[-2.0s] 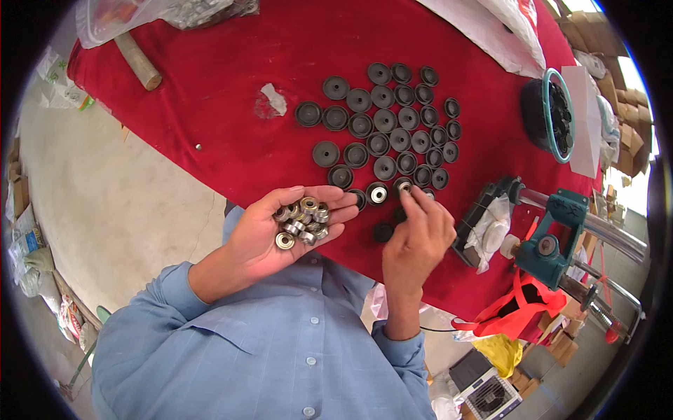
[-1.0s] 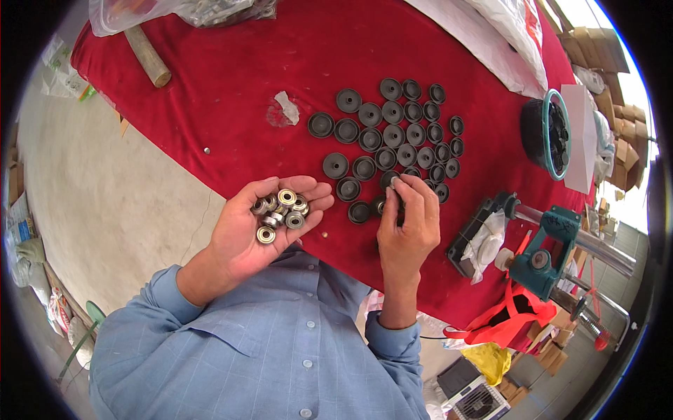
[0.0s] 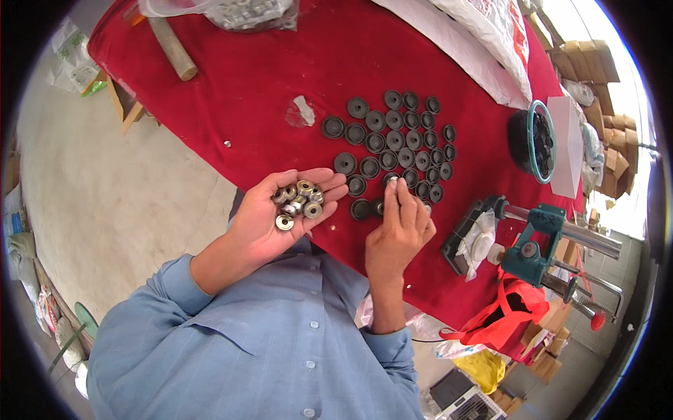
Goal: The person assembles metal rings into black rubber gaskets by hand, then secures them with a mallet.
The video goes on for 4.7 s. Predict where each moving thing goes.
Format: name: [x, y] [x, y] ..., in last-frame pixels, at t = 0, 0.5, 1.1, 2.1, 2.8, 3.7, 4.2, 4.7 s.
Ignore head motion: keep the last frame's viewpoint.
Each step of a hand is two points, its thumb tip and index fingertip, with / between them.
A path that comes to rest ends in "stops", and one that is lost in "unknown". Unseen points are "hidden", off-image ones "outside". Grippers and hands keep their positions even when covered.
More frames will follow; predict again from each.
handful of metal bearings: [298, 203] [293, 205] [284, 199] [282, 199] [310, 212] stops
metal bearing: hidden [319, 209] [347, 162] [342, 169] stops
metal bearing: hidden hidden hidden hidden [357, 212] [381, 207] stops
left hand: [290, 170]/[328, 170] [285, 172]/[323, 169] [276, 169]/[312, 167] [275, 168]/[313, 163] [304, 180]/[343, 179] [304, 177]/[342, 185] [311, 182]/[350, 186] [312, 183]/[352, 187]
right hand: [388, 213]/[393, 181] [314, 216]/[321, 195] [349, 177]/[348, 165] [344, 197]/[347, 173] [359, 217]/[376, 196] [431, 220]/[435, 193] [372, 222]/[380, 196] [371, 205]/[382, 188]

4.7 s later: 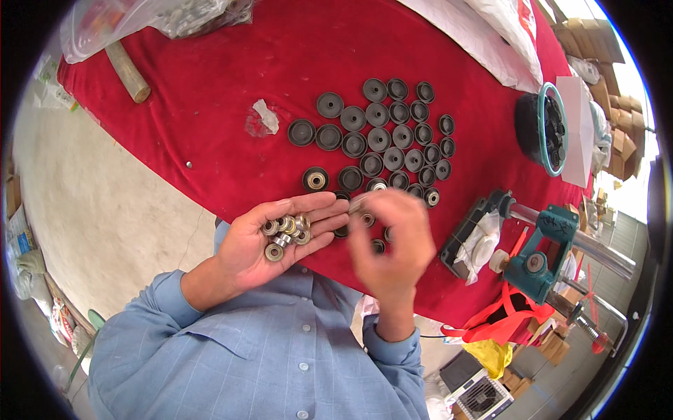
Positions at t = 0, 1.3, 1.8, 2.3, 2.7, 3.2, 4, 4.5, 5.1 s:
metal bearing: [356, 205] [393, 159] stops
metal bearing: hidden hidden hidden hidden hidden [383, 205] [442, 169] stops
right hand: [353, 217]/[362, 200] [307, 236]/[304, 212] [415, 170]/[425, 155] [417, 188]/[416, 156] [404, 198]/[411, 167] [377, 213]/[391, 194] [441, 200]/[443, 168] [366, 223]/[368, 192] [376, 163]/[385, 148]

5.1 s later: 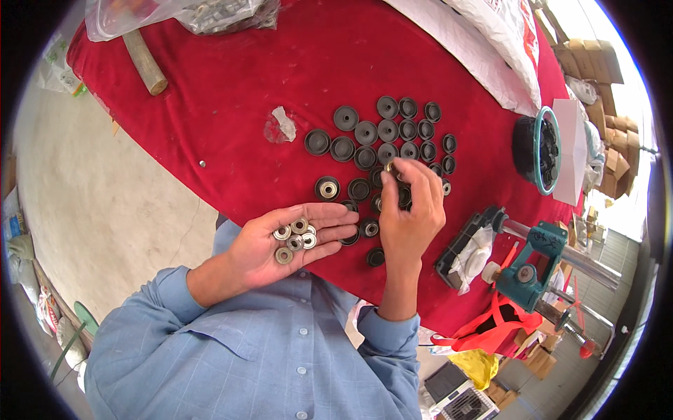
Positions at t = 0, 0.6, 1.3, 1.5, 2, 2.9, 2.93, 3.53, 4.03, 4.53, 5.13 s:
metal bearing: hidden hidden hidden hidden [349, 208] [410, 153] stops
metal bearing: hidden hidden hidden hidden [319, 236] [319, 237] [319, 237] [322, 237] [398, 137] [391, 130] [389, 133]
left hand: [301, 203]/[343, 208] [302, 200]/[346, 209] [293, 189]/[339, 199] [286, 189]/[324, 204] [291, 189]/[346, 206] [297, 190]/[348, 210] [297, 190]/[348, 210] [292, 187]/[347, 200] [294, 188]/[349, 204] unknown
right hand: [385, 177]/[395, 164] [389, 173]/[390, 153] [354, 213]/[353, 180] [310, 237]/[299, 210] [355, 210]/[357, 196] [410, 174]/[411, 154] [410, 178]/[410, 156] [330, 244]/[332, 218] [397, 145]/[405, 136] [395, 163]/[394, 136] [329, 241]/[323, 212]

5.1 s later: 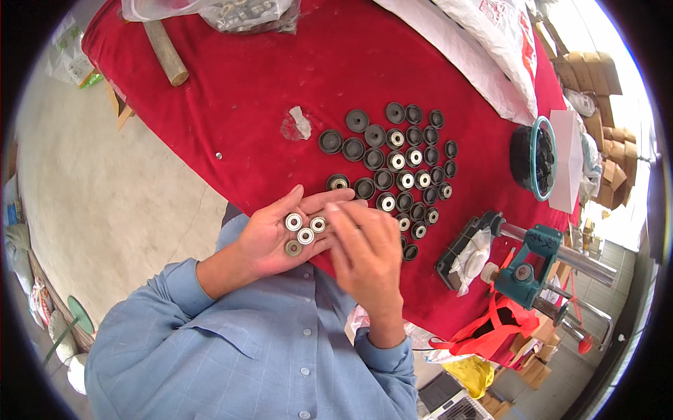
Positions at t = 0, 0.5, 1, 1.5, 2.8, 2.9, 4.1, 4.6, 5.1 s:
handful of metal bearings: [302, 233] [298, 236] [295, 236] [292, 235] [290, 230] [290, 229] hidden [292, 213] [270, 173]
metal bearing: [318, 224] [385, 144] [376, 137] stops
metal bearing: hidden hidden hidden hidden hidden hidden hidden [391, 167] [357, 120]
right hand: [336, 237]/[333, 207] [379, 154]/[389, 146] [379, 165]/[376, 142] [349, 219]/[354, 200] [398, 123]/[404, 112] [398, 123]/[403, 111] [305, 246]/[309, 222] [380, 176]/[394, 162] [362, 133]/[363, 122]

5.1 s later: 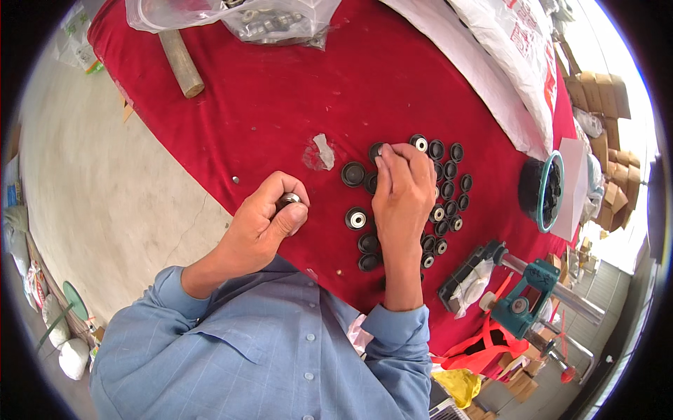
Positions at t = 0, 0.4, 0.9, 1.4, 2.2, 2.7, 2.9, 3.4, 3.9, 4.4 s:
orange mallet with wooden handle: [178, 57] [178, 57] [178, 57] [168, 31] [293, 213] [404, 307] [399, 302] [417, 294] [450, 327] [456, 326]
left hand: [303, 206]/[303, 206] [290, 189]/[302, 188] [217, 4]/outside outside/[120, 1] [325, 301]/[318, 264] [353, 267]/[368, 258] [353, 267]/[366, 257] [353, 270]/[367, 260] [350, 271]/[373, 259] [350, 283]/[379, 259]
right hand: [383, 162]/[386, 151] [384, 184]/[382, 156] [395, 192]/[399, 162] [450, 312]/[462, 300] [342, 309]/[376, 276] [397, 324]/[424, 303] [390, 323]/[414, 304] [400, 309]/[431, 286] [436, 337]/[468, 317] [436, 331]/[468, 313]

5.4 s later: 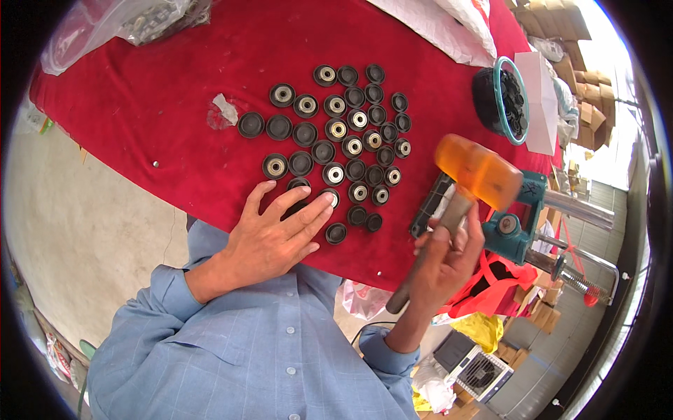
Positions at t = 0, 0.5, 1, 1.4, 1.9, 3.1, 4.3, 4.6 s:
orange mallet with wooden handle: [454, 213] [438, 199] [386, 195] [391, 164] [387, 175] [361, 141] [368, 206] [321, 201]
left hand: [309, 246]/[326, 209] [311, 247]/[326, 210] [313, 248]/[327, 211] [315, 247]/[329, 212] [316, 249]/[328, 215] [318, 246]/[330, 212] [300, 251]/[274, 254] [293, 253]/[273, 254]
right hand: [433, 227]/[461, 201] [423, 217]/[448, 185] [388, 219]/[409, 182] [394, 193]/[415, 157] [383, 203]/[399, 164] [363, 173]/[374, 130] [363, 231]/[380, 186] [327, 231]/[332, 187]

